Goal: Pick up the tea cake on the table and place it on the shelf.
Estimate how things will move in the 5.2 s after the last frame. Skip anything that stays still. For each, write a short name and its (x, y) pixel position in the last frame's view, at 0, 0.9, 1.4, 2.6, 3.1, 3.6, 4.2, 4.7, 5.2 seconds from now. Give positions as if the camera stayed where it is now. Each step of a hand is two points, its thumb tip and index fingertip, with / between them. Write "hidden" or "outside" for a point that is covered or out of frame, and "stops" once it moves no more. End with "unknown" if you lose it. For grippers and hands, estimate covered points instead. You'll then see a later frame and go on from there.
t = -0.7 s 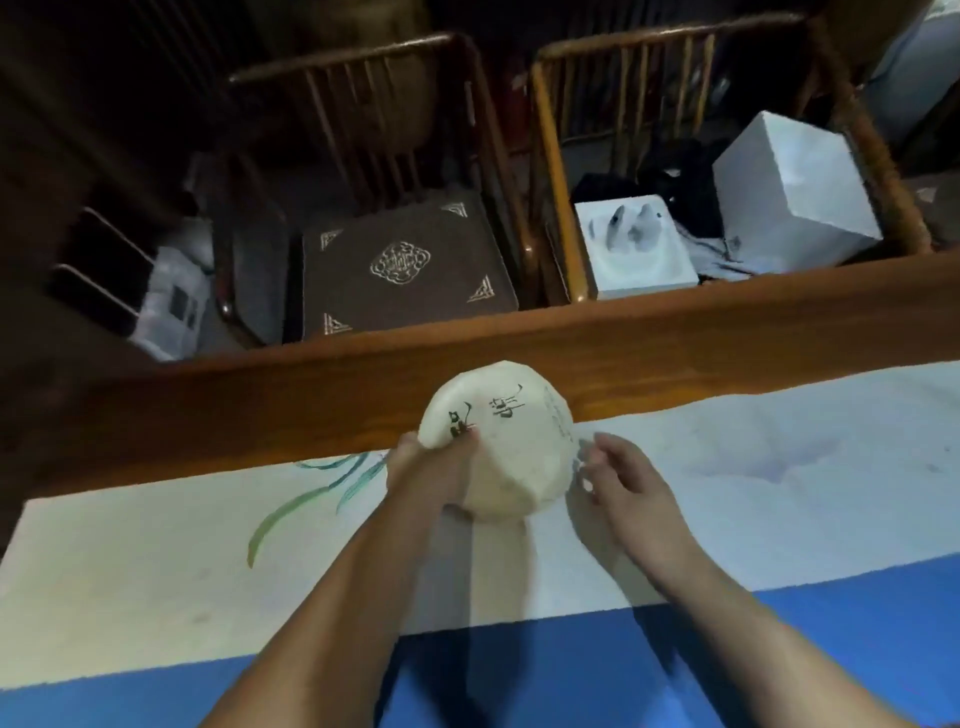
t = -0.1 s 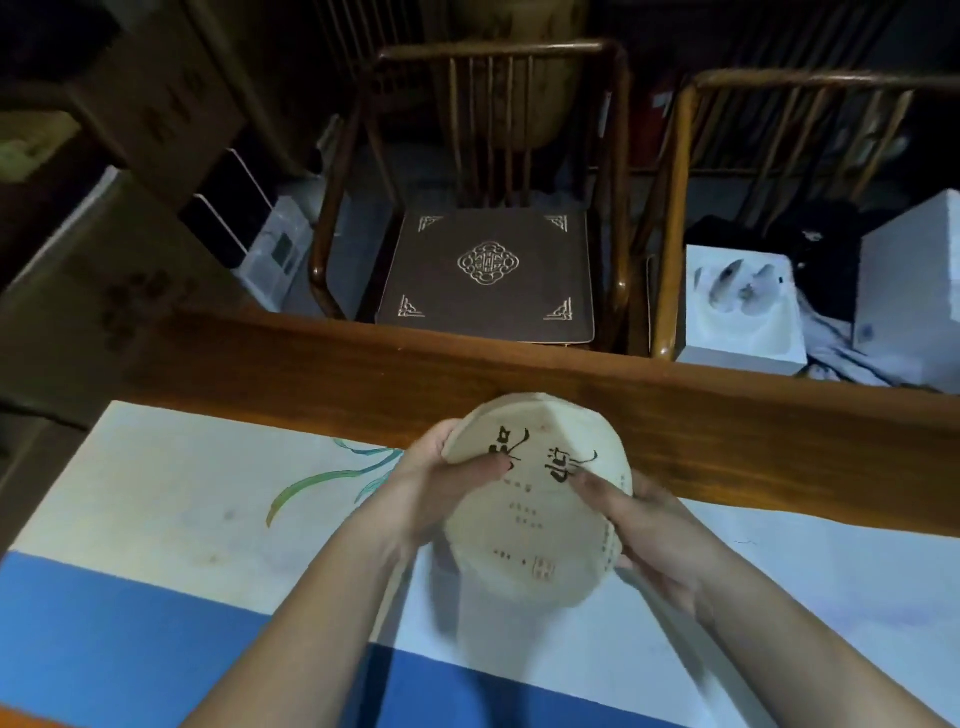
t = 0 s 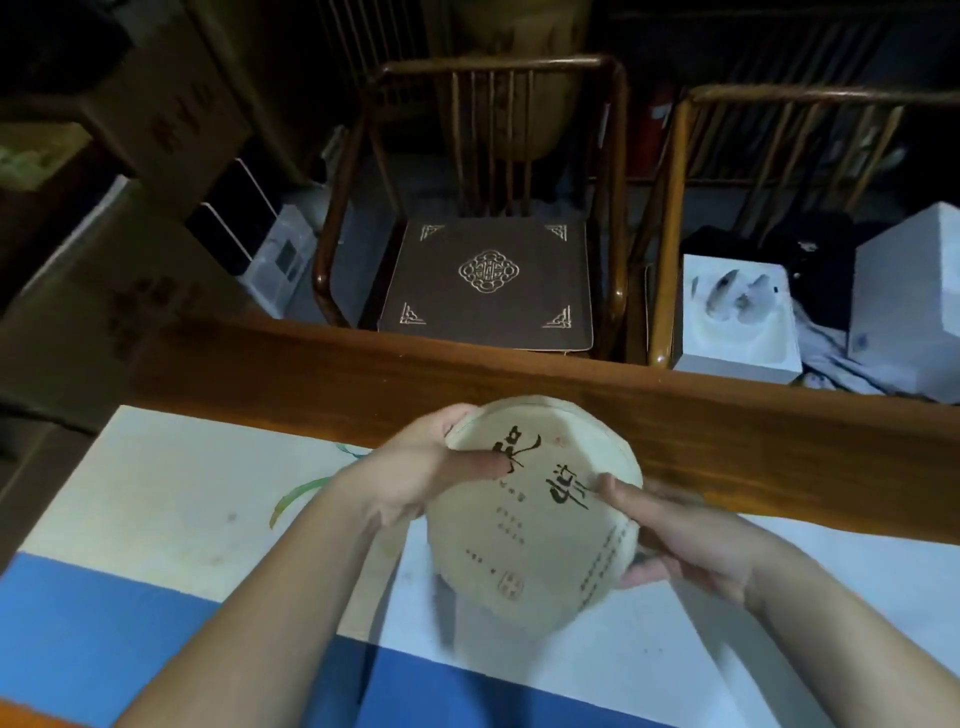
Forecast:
round paper-wrapped tea cake with black calligraphy: (534, 510) outside hidden hidden outside outside outside outside outside
left hand: (504, 475)/(504, 444) outside unknown
right hand: (595, 481)/(569, 477) outside unknown

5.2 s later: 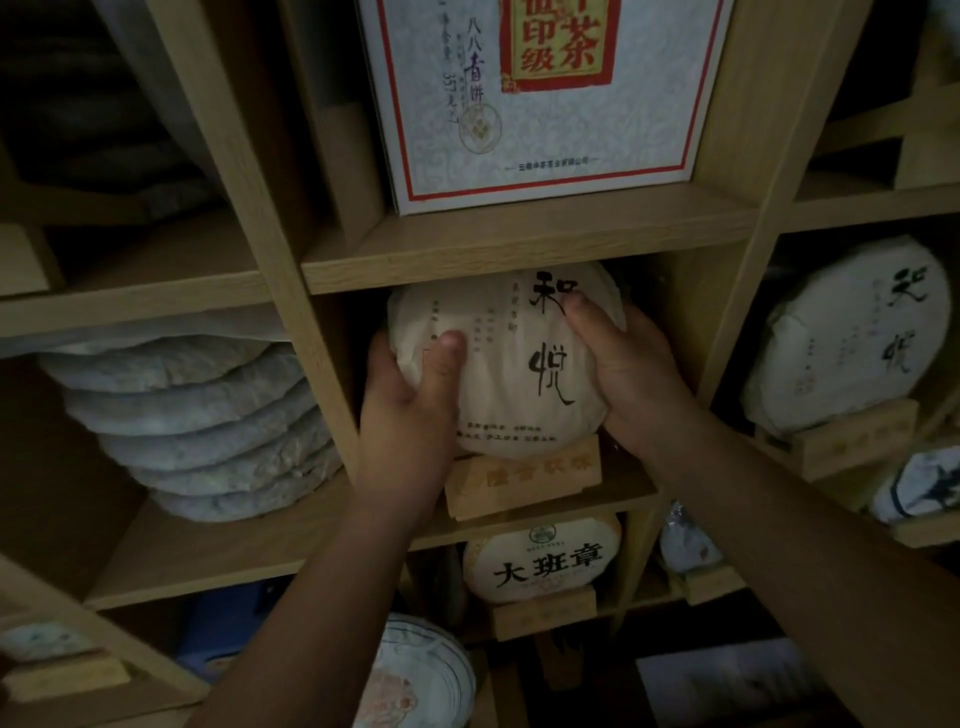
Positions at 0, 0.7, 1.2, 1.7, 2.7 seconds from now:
round paper-wrapped tea cake with black calligraphy: (507, 348) (509, 356) (506, 367) (510, 374) (512, 382)
left hand: (444, 326)/(423, 296) (506, 503)/(390, 413) (460, 421)/(433, 385) (429, 410)/(453, 409) (456, 418)/(394, 369)
right hand: (558, 299)/(565, 281) (559, 300)/(570, 281) (548, 338)/(574, 294) (561, 358)/(570, 324) (564, 378)/(590, 316)

